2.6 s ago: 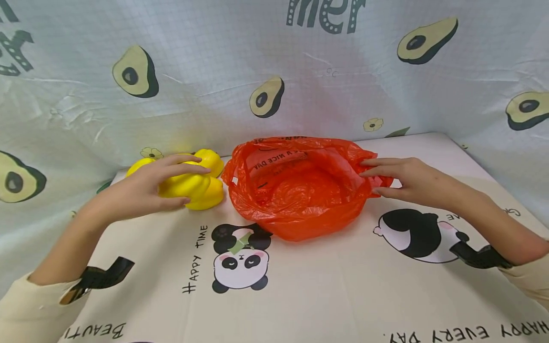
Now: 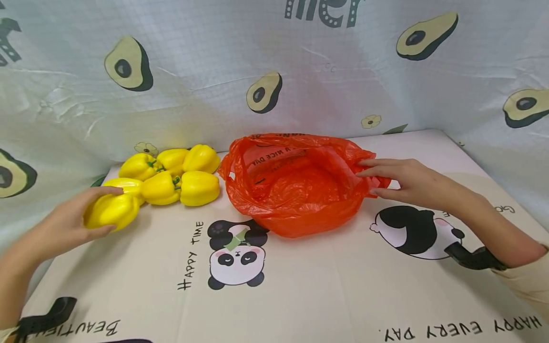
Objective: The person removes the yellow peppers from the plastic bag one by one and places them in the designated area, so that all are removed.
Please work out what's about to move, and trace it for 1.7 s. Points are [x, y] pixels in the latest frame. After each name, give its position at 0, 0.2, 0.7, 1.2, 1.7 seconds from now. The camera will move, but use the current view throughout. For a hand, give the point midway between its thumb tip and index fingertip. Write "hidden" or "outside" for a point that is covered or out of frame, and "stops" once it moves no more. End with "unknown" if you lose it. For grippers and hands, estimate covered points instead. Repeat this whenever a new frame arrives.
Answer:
yellow bell pepper: [112, 212] [111, 218] [113, 224] stops
left hand: [116, 211] [116, 218] [117, 224] stops

